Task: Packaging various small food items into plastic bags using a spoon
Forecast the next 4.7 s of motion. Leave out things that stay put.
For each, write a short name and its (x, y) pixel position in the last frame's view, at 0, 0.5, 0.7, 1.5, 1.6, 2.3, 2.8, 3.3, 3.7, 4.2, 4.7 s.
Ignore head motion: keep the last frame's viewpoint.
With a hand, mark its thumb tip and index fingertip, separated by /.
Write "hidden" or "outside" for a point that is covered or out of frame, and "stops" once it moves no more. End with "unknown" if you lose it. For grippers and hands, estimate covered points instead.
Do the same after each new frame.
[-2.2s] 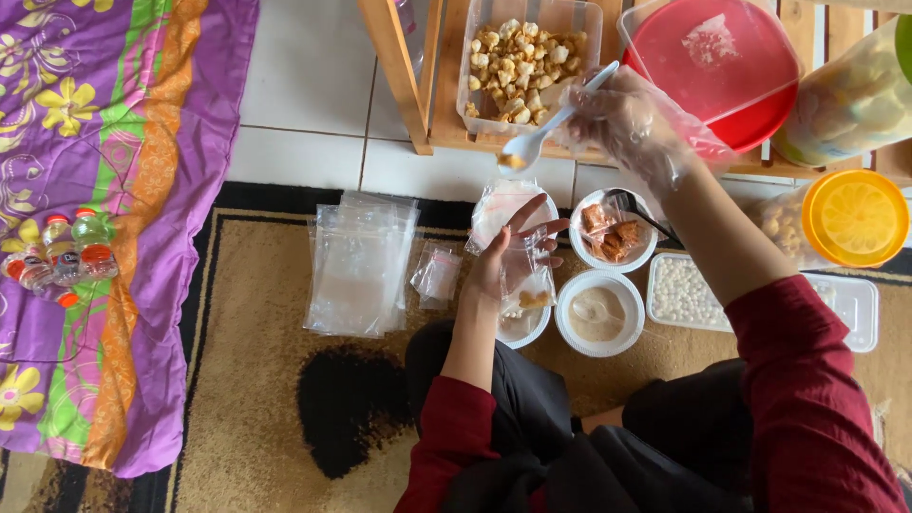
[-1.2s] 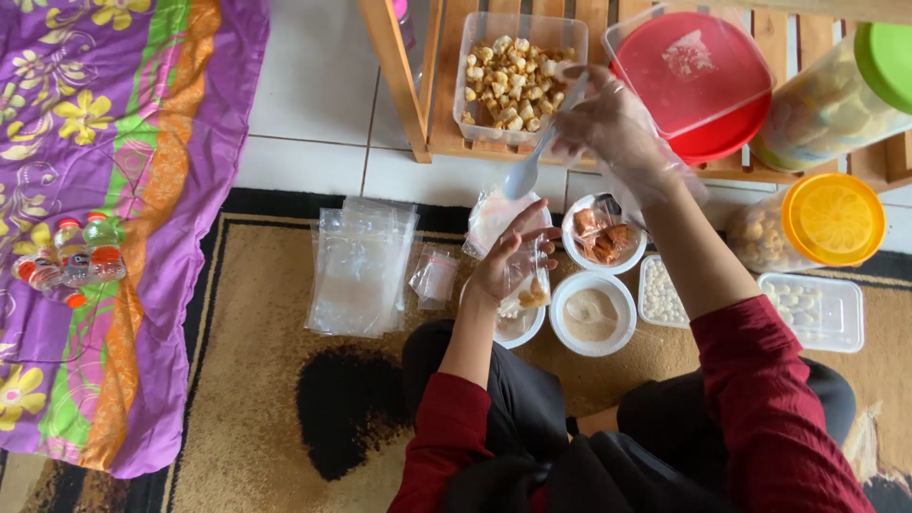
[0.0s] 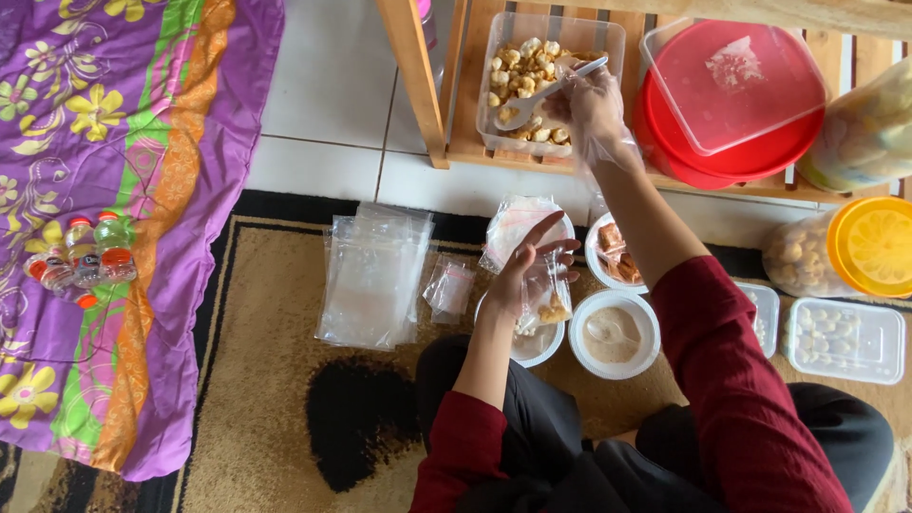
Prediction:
pale blue plastic spoon: (547, 94) (574, 204) (566, 226) (692, 112) (696, 107) (694, 137) (645, 126) (600, 96) (573, 112) (569, 127) (569, 127)
clear square container lid: (734, 74) (734, 74) (734, 74) (724, 80) (723, 77) (620, 70) (551, 75) (554, 75) (544, 99) stops
small zip bag of golden snack pieces: (546, 292) (552, 299) (551, 300) (549, 298) (548, 296) (546, 294) (547, 293) (550, 288) (552, 292) (568, 317) (638, 414)
left hand: (530, 249)/(563, 214) (514, 251)/(565, 226) (511, 253)/(569, 227) (517, 255)/(564, 221) (516, 254)/(564, 220) (517, 253)/(563, 218) (513, 243)/(563, 216) (526, 246)/(568, 214) (526, 248)/(567, 215) (563, 279)/(565, 230) (635, 403)/(645, 397)
right hand: (570, 74)/(563, 76) (572, 210)/(560, 207) (567, 224)/(554, 218) (683, 155)/(681, 129) (680, 138)/(683, 137) (641, 110)/(661, 106) (578, 157)/(585, 147) (533, 102)/(532, 69) (543, 134)/(550, 75) (568, 341)/(572, 324) (665, 388)/(667, 395)

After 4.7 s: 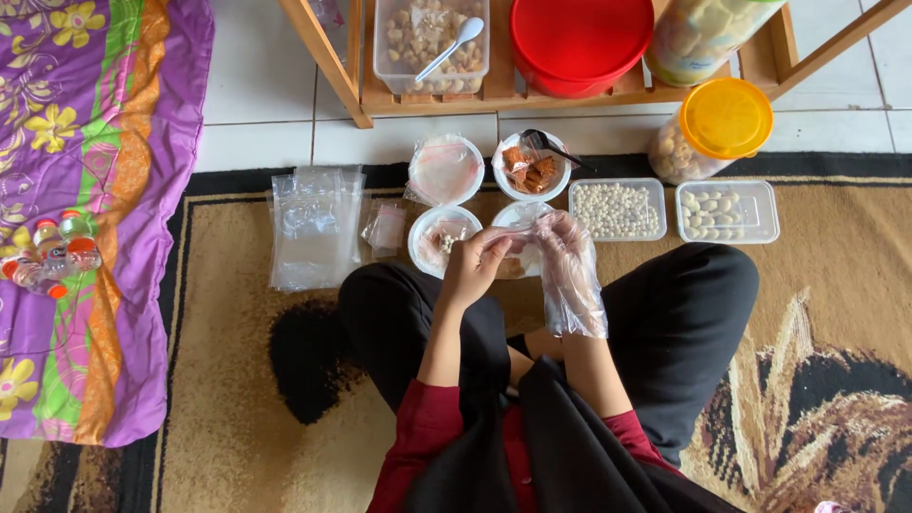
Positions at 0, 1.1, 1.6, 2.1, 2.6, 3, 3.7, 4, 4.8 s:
small zip bag of golden snack pieces: (519, 248) (553, 262) (551, 263) (548, 271) (540, 271) (481, 266) (539, 261) (559, 260) (526, 286)
left hand: (514, 239)/(523, 234) (536, 259)/(536, 256) (532, 254)/(534, 261) (533, 261)/(527, 272) (513, 264)/(508, 270) (447, 263)/(445, 267) (521, 271)/(515, 267) (545, 288)/(537, 274) (498, 276)/(499, 280)
right hand: (533, 220)/(537, 226) (554, 252)/(566, 257) (543, 253)/(552, 256) (539, 264)/(550, 260) (561, 256)/(567, 262) (640, 231)/(642, 241) (559, 260)/(584, 212) (596, 234)/(606, 228) (538, 261)/(544, 277)

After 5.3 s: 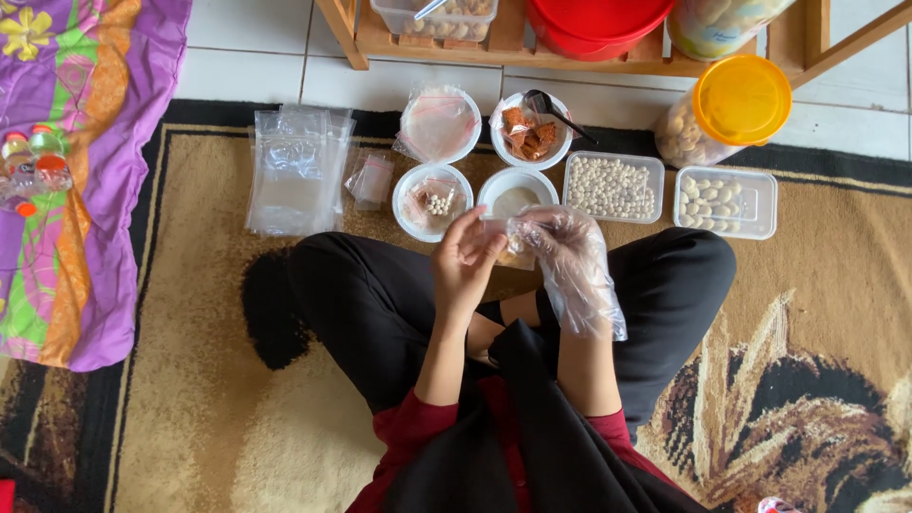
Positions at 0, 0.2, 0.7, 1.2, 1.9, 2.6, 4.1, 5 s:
small zip bag of golden snack pieces: (510, 242) (525, 235) (529, 218) (515, 208) (362, 149) (363, 150) (425, 194) (425, 196)
small zip bag of white balls: (435, 201) (435, 201) (435, 201) (435, 201) (435, 201) (439, 196) (465, 173) (439, 196)
left hand: (504, 239)/(484, 209) (519, 227)/(509, 221) (517, 205)/(519, 206) (509, 200)/(514, 201) (347, 146)/(350, 147) (346, 142)/(352, 144) (412, 181)/(412, 176) (407, 189)/(401, 184)
right hand: (519, 218)/(521, 210) (534, 211)/(534, 197) (547, 186)/(543, 203) (529, 175)/(527, 191) (438, 187)/(444, 183) (435, 208)/(440, 201) (466, 170)/(478, 166) (432, 225)/(433, 213)

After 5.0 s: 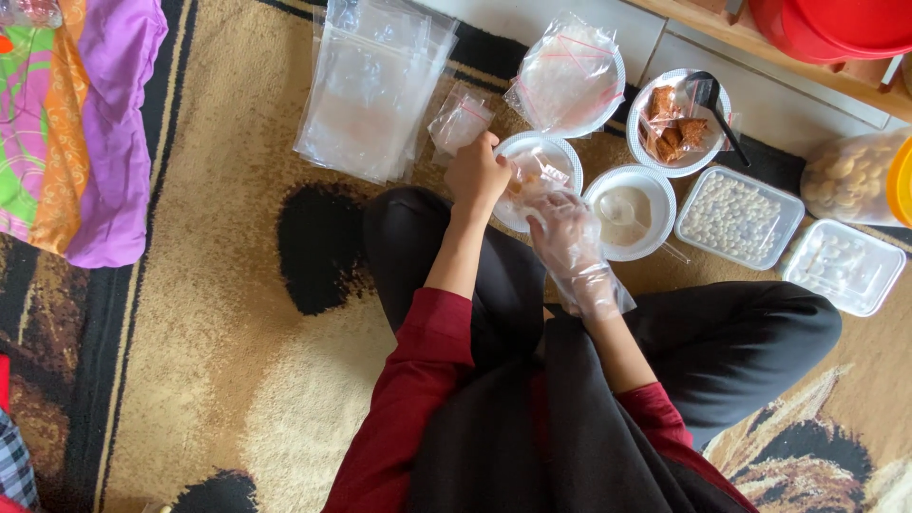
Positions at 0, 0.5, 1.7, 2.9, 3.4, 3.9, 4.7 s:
large clear plastic pouch: (370, 93) (370, 93) (380, 89) (472, 59) (658, 254) (695, 322) (647, 338)
left hand: (502, 159)/(495, 146) (501, 157)/(496, 145) (396, 169)/(332, 81) (425, 148)/(452, 112) (641, 272)/(641, 231) (687, 354)/(682, 353) (735, 470)/(730, 469)
right hand: (527, 219)/(532, 206) (518, 219)/(524, 206) (588, 223)/(584, 217) (593, 264)/(586, 229) (743, 270)/(733, 274) (776, 362)/(784, 364) (779, 468)/(798, 443)

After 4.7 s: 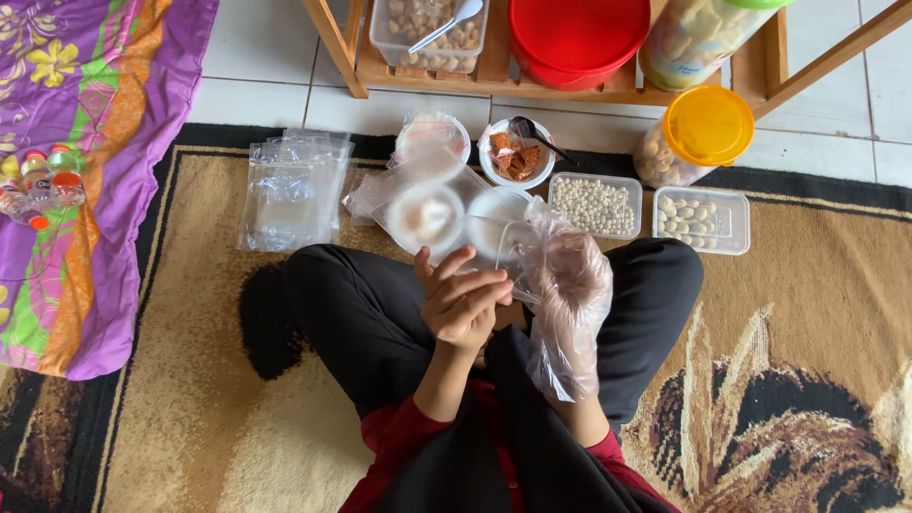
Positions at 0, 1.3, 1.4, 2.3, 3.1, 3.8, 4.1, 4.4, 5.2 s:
large clear plastic pouch: (445, 228) (430, 211) (432, 206) (488, 221) (580, 252) (572, 270) (559, 269) (569, 272) (592, 294)
left hand: (515, 287)/(512, 288) (453, 253)/(423, 188) (437, 250)/(426, 191) (518, 243)/(463, 186) (600, 317)/(541, 248) (518, 219)/(513, 209) (501, 212)/(499, 205) (516, 227)/(550, 196) (548, 236)/(555, 188)
right hand: (519, 258)/(538, 247) (525, 279)/(518, 278) (492, 271)/(486, 256) (511, 255)/(515, 242) (530, 248)/(539, 226) (519, 237)/(528, 207) (485, 230)/(522, 189) (476, 225)/(496, 177) (570, 249)/(560, 207)

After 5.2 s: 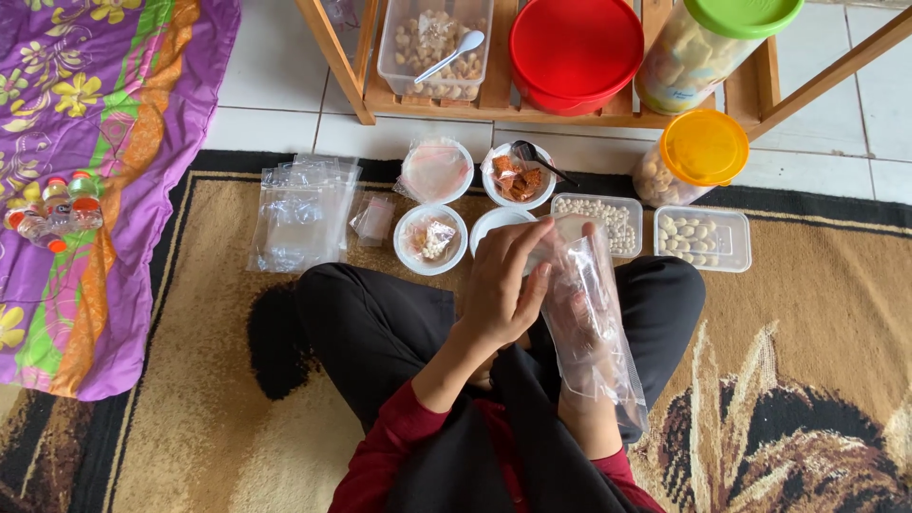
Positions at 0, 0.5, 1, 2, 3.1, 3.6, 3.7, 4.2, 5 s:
large clear plastic pouch: (591, 321) (542, 320) (531, 308) (471, 258) (325, 210) (330, 204) (324, 202) (368, 234) (403, 201)
round red lid: (576, 43) (576, 43) (576, 43) (576, 43) (576, 43) (576, 30) (583, 20) outside (744, 13)
left hand: (546, 265)/(552, 220) (531, 290)/(474, 208) (520, 272)/(462, 195) (509, 352)/(502, 254) (346, 247)/(350, 219) (338, 242)/(347, 210) (336, 242)/(345, 208) (368, 276)/(379, 237) (397, 230)/(407, 204)
right hand: (569, 275)/(559, 235) (603, 293)/(591, 251) (551, 286)/(547, 229) (538, 370)/(515, 263) (514, 130)/(533, 61) (550, 60)/(534, 19) (571, 50)/outside (686, 31)/outside (557, 59)/(559, 24)

